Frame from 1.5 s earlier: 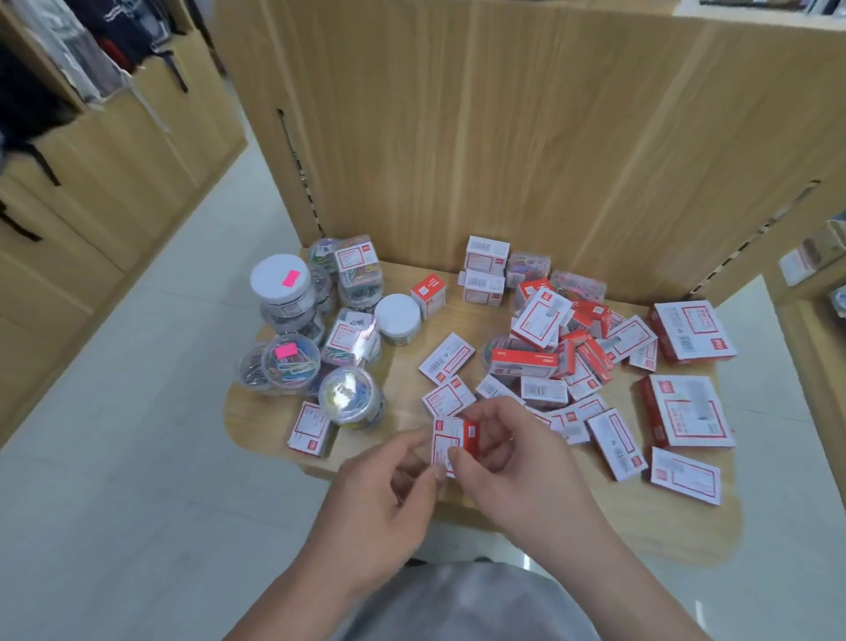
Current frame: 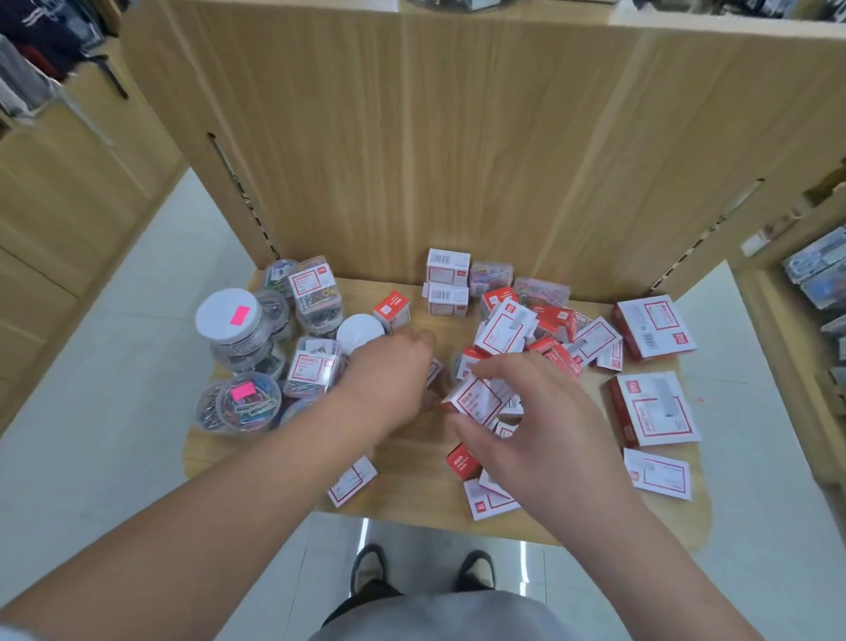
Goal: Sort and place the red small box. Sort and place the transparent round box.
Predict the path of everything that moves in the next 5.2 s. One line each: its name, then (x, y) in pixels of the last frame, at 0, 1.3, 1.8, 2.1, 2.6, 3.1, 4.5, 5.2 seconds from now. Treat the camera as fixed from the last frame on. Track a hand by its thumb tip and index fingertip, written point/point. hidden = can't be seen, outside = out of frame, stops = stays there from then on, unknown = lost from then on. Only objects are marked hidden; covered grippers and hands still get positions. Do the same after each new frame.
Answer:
small red and white box: (431, 371) (350, 468) stops
flat white box with red border: (478, 399) (558, 433) (722, 476) (669, 478) (682, 486) stops
small red and white box: (463, 460) (463, 460) (463, 460) (463, 460) (463, 460) (428, 455) (341, 461) (341, 461)
flat white box with red border: (490, 498) (490, 498) (490, 498) (490, 498) (490, 498) (490, 498) (493, 486) (476, 485)
flat white box with red border: hidden (505, 462) (505, 462) (505, 462) (505, 462) (505, 462) (576, 463) (644, 465)
left hand: (434, 390)/(421, 355) (509, 422)/(541, 408) (612, 473)/(628, 461) (612, 497)/(636, 488) (480, 511)/(470, 470) (427, 469)/(408, 434) (511, 506)/(520, 480) (508, 523)/(504, 480)
right hand: (456, 418)/(472, 374) (597, 445)/(603, 408) (759, 488)/(770, 471) (694, 484)/(709, 463) (572, 489)/(570, 472) (487, 498)/(502, 448) (554, 496)/(587, 449) (594, 472)/(614, 465)

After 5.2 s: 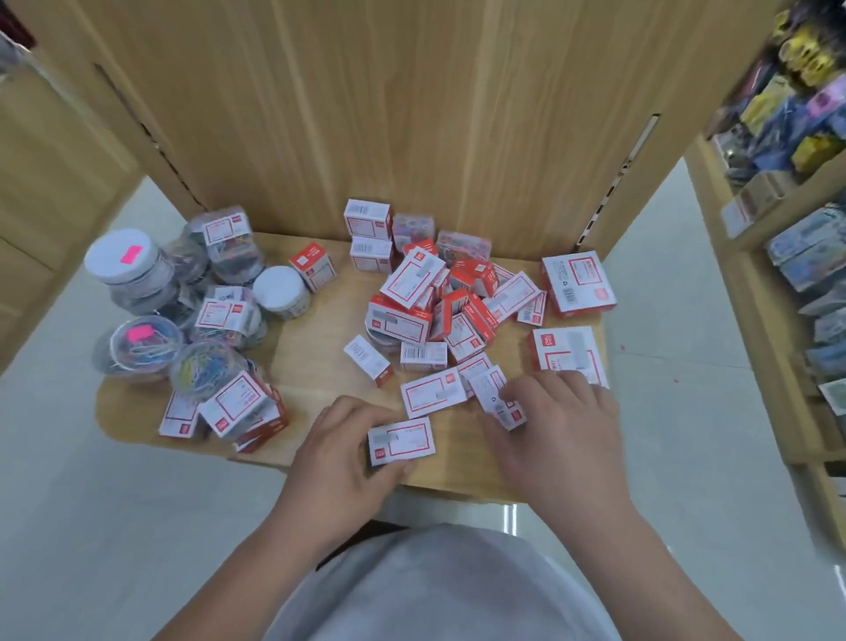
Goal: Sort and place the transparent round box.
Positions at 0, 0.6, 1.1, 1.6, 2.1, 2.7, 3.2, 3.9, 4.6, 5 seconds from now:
flat white box with red border: (400, 441) (439, 407) (397, 429) (415, 414) (512, 369) hidden hidden hidden (500, 362) (500, 362)
flat white box with red border: (529, 408) (584, 414) stops
flat white box with red border: (497, 397) (473, 378) (453, 400) (513, 353) (577, 338) (584, 343) stops
flat white box with red border: (434, 393) (436, 382) (392, 405) (416, 385) (501, 347) hidden hidden hidden hidden hidden
red and white carton: (412, 276) (412, 276) (412, 276) (412, 276) (412, 276) (424, 280) (412, 301) (236, 272) (235, 285) (208, 278)
red and white carton: hidden hidden hidden hidden hidden hidden (445, 306) (322, 257) (269, 286) (271, 286)
left hand: (406, 469)/(405, 426) (422, 433)/(424, 385) (388, 456)/(384, 423) (420, 451)/(422, 412) (539, 384)/(513, 362) (415, 343)/(415, 251) (391, 329)/(426, 265) (213, 280)/(233, 247) (223, 322)/(209, 287) (216, 306)/(213, 295)
right hand: (493, 419)/(511, 411) (464, 385)/(468, 362) (456, 422)/(451, 388) (498, 372)/(500, 328) (564, 339)/(574, 313) (456, 324)/(452, 283) (433, 322)/(427, 272) (338, 261)/(336, 250) (281, 278)/(293, 285) (308, 265)/(290, 244)

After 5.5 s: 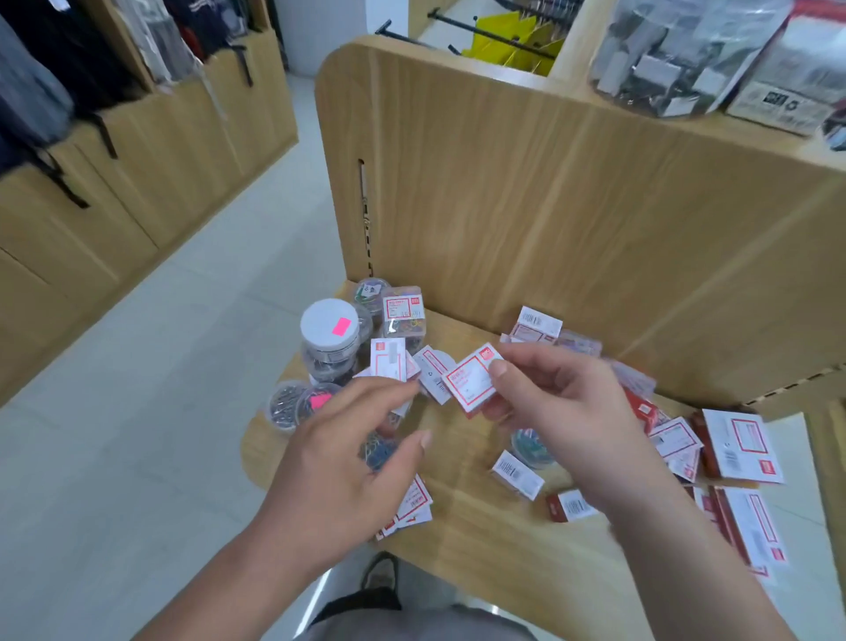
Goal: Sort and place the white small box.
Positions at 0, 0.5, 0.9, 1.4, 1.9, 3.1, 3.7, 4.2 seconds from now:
small red and white box: (475, 378) (449, 424) (428, 438) (435, 435) (435, 435) hidden hidden hidden
round clear tub of colored clips: (531, 445) (531, 445) (531, 445) (531, 445) (531, 445) (553, 430) (504, 449) (463, 464)
small red and white box: (518, 474) (518, 474) (518, 474) (518, 474) (535, 477) (430, 433) stops
red and white carton: (537, 325) (537, 325) (537, 325) (537, 325) (537, 325) (537, 325) (537, 325) (537, 343)
red and white carton: (593, 402) (593, 402) (593, 402) (593, 402) (593, 402) (593, 402) (597, 402) (610, 387)
left hand: (420, 435)/(421, 391) (380, 479)/(387, 434) (404, 538)/(402, 497) (507, 526)/(500, 488) (540, 483)/(546, 460) (536, 460)/(559, 439) (505, 490)/(489, 457) (520, 360)/(523, 337)
right hand: (496, 366)/(484, 357) (473, 422)/(467, 402) (445, 432)/(436, 427) (537, 455)/(536, 451) (597, 498)/(593, 473) (596, 447)/(589, 457) (584, 409)/(601, 380) (605, 393)/(604, 387)

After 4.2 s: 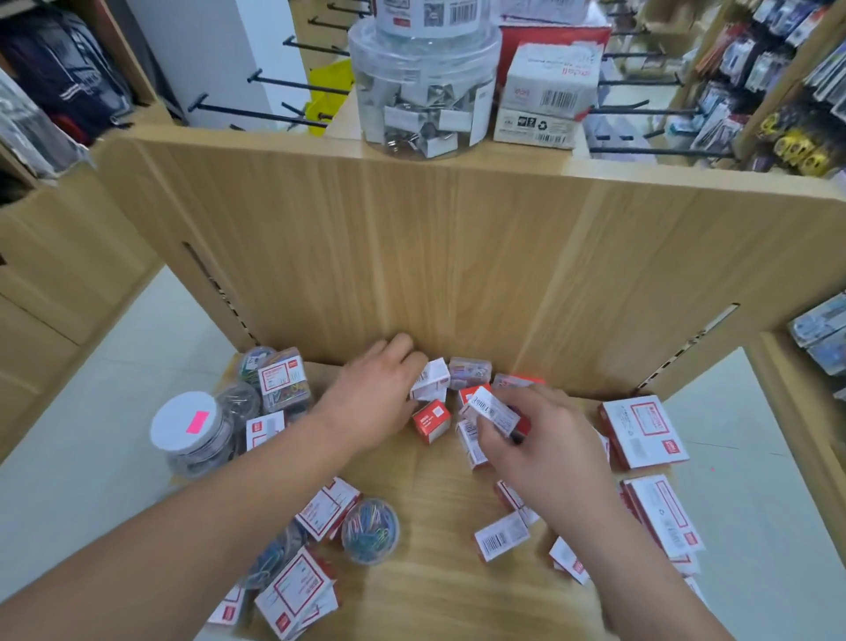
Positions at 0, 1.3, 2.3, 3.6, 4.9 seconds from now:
red and white carton: (430, 377) hidden hidden (330, 373) (330, 373)
clear rectangular pin case: (469, 373) (469, 373) (414, 366) hidden hidden
clear rectangular pin case: (520, 390) (520, 390) (507, 390) hidden (376, 483)
small red and white box: (431, 420) (431, 420) (431, 420) hidden (449, 415)
small red and white box: hidden hidden hidden (534, 439) (558, 443)
left hand: (414, 399)/(414, 374) (350, 375)/(356, 368) (407, 377)/(416, 351) (465, 481)/(474, 405) (446, 431)/(466, 405)
right hand: (486, 420)/(488, 413) (377, 423)/(391, 412) (509, 397)/(510, 392) (505, 502)/(507, 482) (573, 459)/(571, 440)

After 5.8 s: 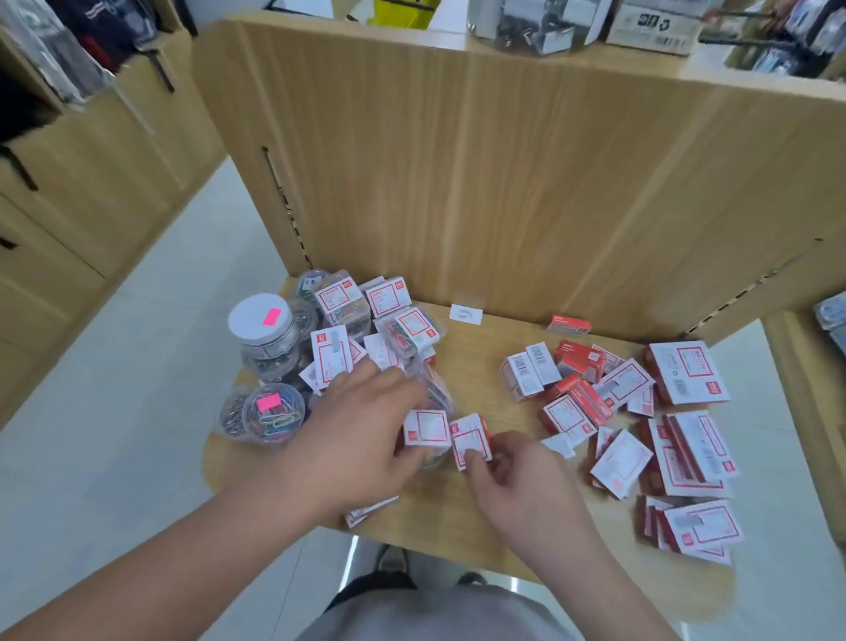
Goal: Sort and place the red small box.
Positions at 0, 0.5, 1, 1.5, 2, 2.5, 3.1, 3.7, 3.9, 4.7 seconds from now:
red and white carton: (558, 445) (558, 445) (550, 436) (489, 415) (451, 395) (381, 399) (430, 412) (415, 429) stops
small red and white box: (469, 440) (475, 469) (475, 469) (475, 469) (475, 469) hidden hidden hidden hidden hidden
small red and white box: (568, 418) (568, 418) (568, 418) (548, 426) (516, 419) (458, 469) (461, 448) (461, 457) stops
red and white carton: (522, 375) (522, 375) (522, 375) (522, 375) (522, 375) (522, 375) (522, 375) (522, 375) (522, 375) (541, 375)
small red and white box: (543, 363) (543, 363) (543, 363) (543, 363) (543, 363) (543, 363) (543, 363) (543, 363) (543, 363) (569, 380)
left hand: (431, 447)/(421, 420) (457, 455)/(449, 408) (552, 453)/(545, 430) (506, 450)/(483, 388) (438, 347)/(428, 407) (375, 367)/(355, 392) (425, 391)/(410, 389) (380, 388)/(383, 391) (427, 395)/(426, 394) (580, 418)/(574, 321)
right hand: (467, 450)/(481, 473) (490, 472)/(503, 481) (602, 427)/(605, 425) (547, 443)/(553, 438) (505, 436)/(517, 404) (453, 487)/(444, 431) (446, 479)/(462, 417) (444, 483)/(457, 414) (465, 469)/(480, 416) (596, 354)/(584, 346)

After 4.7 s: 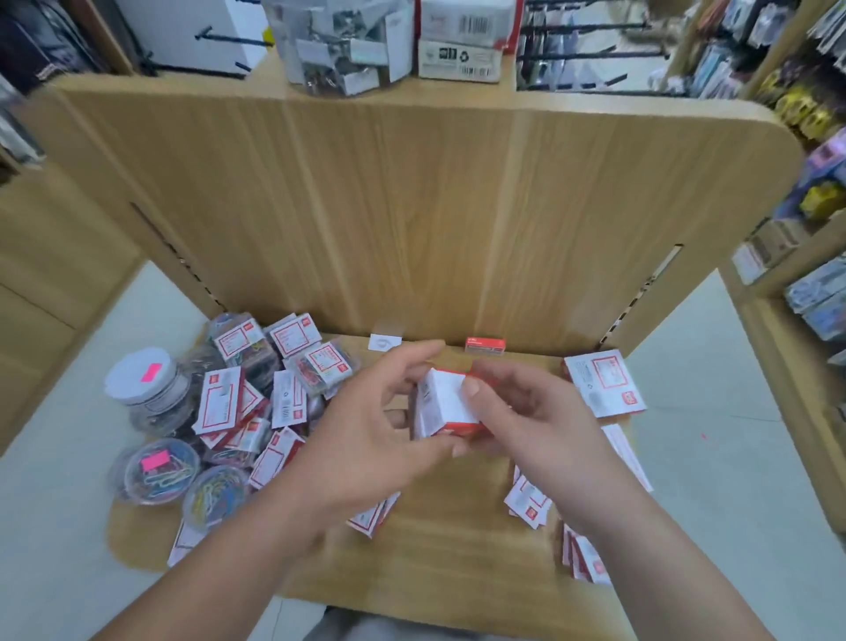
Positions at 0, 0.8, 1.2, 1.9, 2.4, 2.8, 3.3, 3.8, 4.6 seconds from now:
red and white carton: (436, 403) (351, 417) (290, 419) (235, 460) (292, 373) (315, 366) (307, 373) stops
small red and white box: (459, 407) (387, 430) (367, 432) (335, 406) (359, 395) stops
slim red and white staple box: (485, 345) (485, 345) (485, 345) (485, 345) (485, 345) (485, 345) (485, 345) (480, 350) (447, 406)
left hand: (459, 449)/(446, 349) (320, 354)/(336, 406) (253, 415)/(274, 400) (217, 459)/(206, 439) (275, 372)/(271, 358) (301, 357)/(291, 352) (460, 393)/(480, 365) (494, 394)/(490, 341) (457, 414)/(455, 381)
right hand: (467, 382)/(466, 371) (368, 435)/(372, 414) (374, 404)/(369, 416) (343, 384)/(352, 395) (374, 378)/(376, 397) (374, 378)/(385, 377) (511, 402)/(516, 400) (554, 374)/(550, 365) (481, 399)/(484, 371)

